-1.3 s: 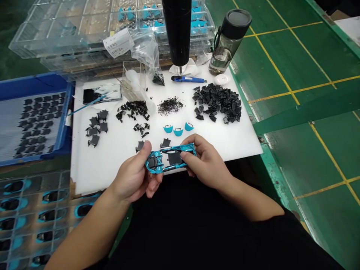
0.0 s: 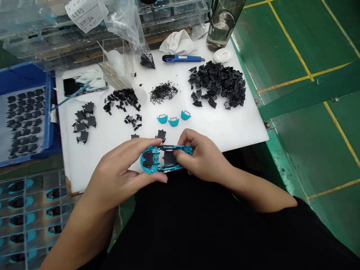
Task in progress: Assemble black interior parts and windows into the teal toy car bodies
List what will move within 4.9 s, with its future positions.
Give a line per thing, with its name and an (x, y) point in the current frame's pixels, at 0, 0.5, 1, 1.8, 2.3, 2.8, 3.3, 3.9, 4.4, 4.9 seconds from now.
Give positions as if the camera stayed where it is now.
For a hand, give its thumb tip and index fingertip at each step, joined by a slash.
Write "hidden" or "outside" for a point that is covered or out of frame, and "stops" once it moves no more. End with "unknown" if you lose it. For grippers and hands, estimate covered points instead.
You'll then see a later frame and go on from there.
teal toy car body: (166, 158) (167, 159) (169, 161) (172, 162) (166, 157) (161, 158) (156, 162) (156, 163) (171, 153) (175, 154)
left hand: (166, 178)/(164, 140) (164, 176)/(161, 143) (167, 178)/(168, 144) (176, 184)/(175, 143) (165, 175)/(160, 138) (153, 177)/(150, 139) (138, 182)/(146, 140) (150, 185)/(146, 141) (160, 175)/(151, 142) (165, 163)/(161, 148)
right hand: (176, 152)/(181, 150) (177, 154)/(182, 150) (179, 155)/(184, 153) (176, 154)/(184, 154) (176, 153)/(181, 153) (179, 142)/(183, 155) (184, 141)/(179, 160) (186, 142)/(173, 155) (186, 148)/(176, 141) (186, 160)/(181, 136)

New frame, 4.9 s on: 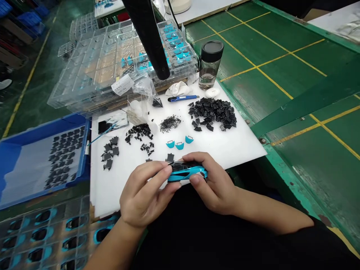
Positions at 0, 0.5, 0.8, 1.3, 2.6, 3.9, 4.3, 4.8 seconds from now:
teal toy car body: (181, 173) (179, 173) (179, 172) (180, 172) (176, 176) (174, 181) (174, 179) (175, 177)
left hand: (174, 181)/(171, 168) (175, 182)/(167, 167) (175, 177)/(167, 163) (172, 181)/(166, 166) (157, 213)/(170, 150) (166, 185)/(169, 187) (165, 182)/(164, 178) (167, 180)/(165, 172)
right hand: (189, 177)/(184, 159) (188, 178)/(181, 159) (190, 170)/(181, 158) (197, 160)/(185, 159) (191, 162)/(181, 161) (174, 198)/(171, 170) (166, 190)/(166, 175) (169, 187)/(170, 177)

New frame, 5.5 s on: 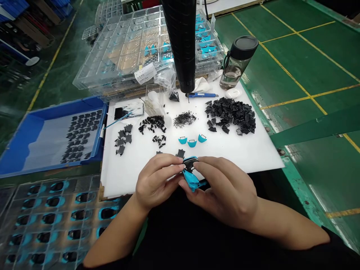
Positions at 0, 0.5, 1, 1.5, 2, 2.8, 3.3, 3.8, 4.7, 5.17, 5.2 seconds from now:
teal toy car body: (192, 174) (193, 174) (191, 173) (193, 172) (190, 174) (190, 175) (189, 174) (195, 163) (187, 164) (182, 166) (182, 166)
left hand: (180, 174)/(184, 167) (183, 176)/(184, 166) (180, 175)/(184, 166) (186, 176)/(183, 161) (180, 176)/(187, 149) (179, 175)/(189, 151) (177, 176)/(188, 149) (182, 174)/(181, 147) (175, 170)/(174, 151) (171, 176)/(170, 154) (171, 176)/(170, 154)
right hand: (184, 180)/(194, 174) (186, 180)/(193, 167) (184, 179)/(192, 166) (187, 172)/(192, 165) (189, 180)/(193, 167) (184, 184)/(188, 171) (182, 182)/(189, 167) (199, 168)/(201, 152) (196, 156)/(197, 158) (195, 152)/(195, 158) (194, 152)/(195, 157)

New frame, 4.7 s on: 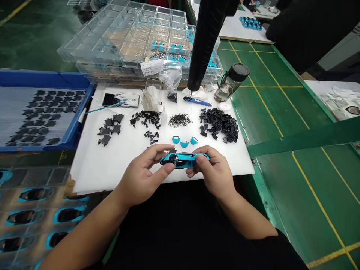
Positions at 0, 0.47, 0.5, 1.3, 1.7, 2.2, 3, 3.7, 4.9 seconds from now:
teal toy car body: (184, 160) (179, 162) (179, 161) (166, 151) (164, 157) (166, 164) (170, 171) (174, 176) (214, 166)
left hand: (171, 165)/(172, 147) (166, 170)/(168, 149) (166, 170)/(168, 149) (149, 150)/(162, 145) (148, 150)/(158, 149) (153, 152)/(163, 152) (158, 157)/(170, 159) (168, 160)/(180, 162) (186, 182)/(194, 165)
right hand: (195, 153)/(193, 156) (194, 149)/(191, 156) (194, 149)/(191, 155) (173, 164)/(176, 151) (169, 170)/(180, 159) (169, 177)/(176, 171) (171, 186)/(174, 183) (165, 193)/(186, 166) (217, 146)/(193, 147)

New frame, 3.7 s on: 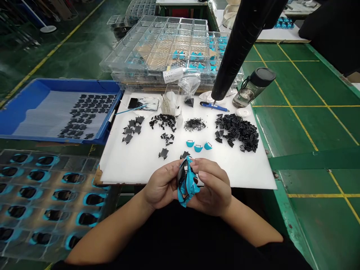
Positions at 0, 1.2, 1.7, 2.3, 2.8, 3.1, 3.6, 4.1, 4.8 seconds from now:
teal toy car body: (187, 180) (229, 175) (227, 174) (232, 174) (236, 176) (234, 175) (227, 174) (210, 160) (213, 168)
left hand: (182, 164)/(193, 167) (198, 187)/(208, 172) (209, 184)/(216, 161) (212, 184)/(220, 160) (213, 183)/(222, 159) (212, 181)/(219, 158) (207, 179)/(214, 158) (202, 188)/(199, 152) (198, 179)/(212, 164)
right hand: (178, 195)/(201, 172) (233, 154)/(207, 153) (229, 151)/(210, 157) (230, 159)/(202, 163) (225, 162)/(201, 160) (227, 157)/(208, 159) (228, 154)/(216, 163) (236, 154)/(216, 150) (236, 159)/(215, 155)

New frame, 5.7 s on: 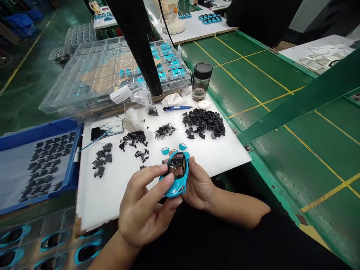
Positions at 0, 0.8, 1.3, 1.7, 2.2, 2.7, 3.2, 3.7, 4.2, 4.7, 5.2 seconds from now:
teal toy car body: (175, 173) (175, 173) (173, 175) (171, 172) (171, 173) (171, 178) (170, 179) (167, 179) (166, 175) stops
left hand: (172, 193)/(170, 175) (175, 192)/(175, 176) (173, 198)/(162, 174) (158, 194)/(152, 168) (157, 184)/(155, 165) (157, 177)/(162, 162) (162, 176)/(164, 161) (155, 180)/(161, 163) (165, 189)/(155, 174) (165, 189)/(159, 181) (162, 186)/(152, 175)
right hand: (191, 155)/(172, 153) (187, 155)/(168, 154) (189, 159)/(174, 149) (183, 174)/(183, 151) (170, 185)/(187, 158) (162, 197)/(185, 164) (160, 199)/(182, 166) (160, 198)/(180, 164) (161, 189)/(182, 160) (159, 191)/(181, 162) (163, 183)/(180, 160)

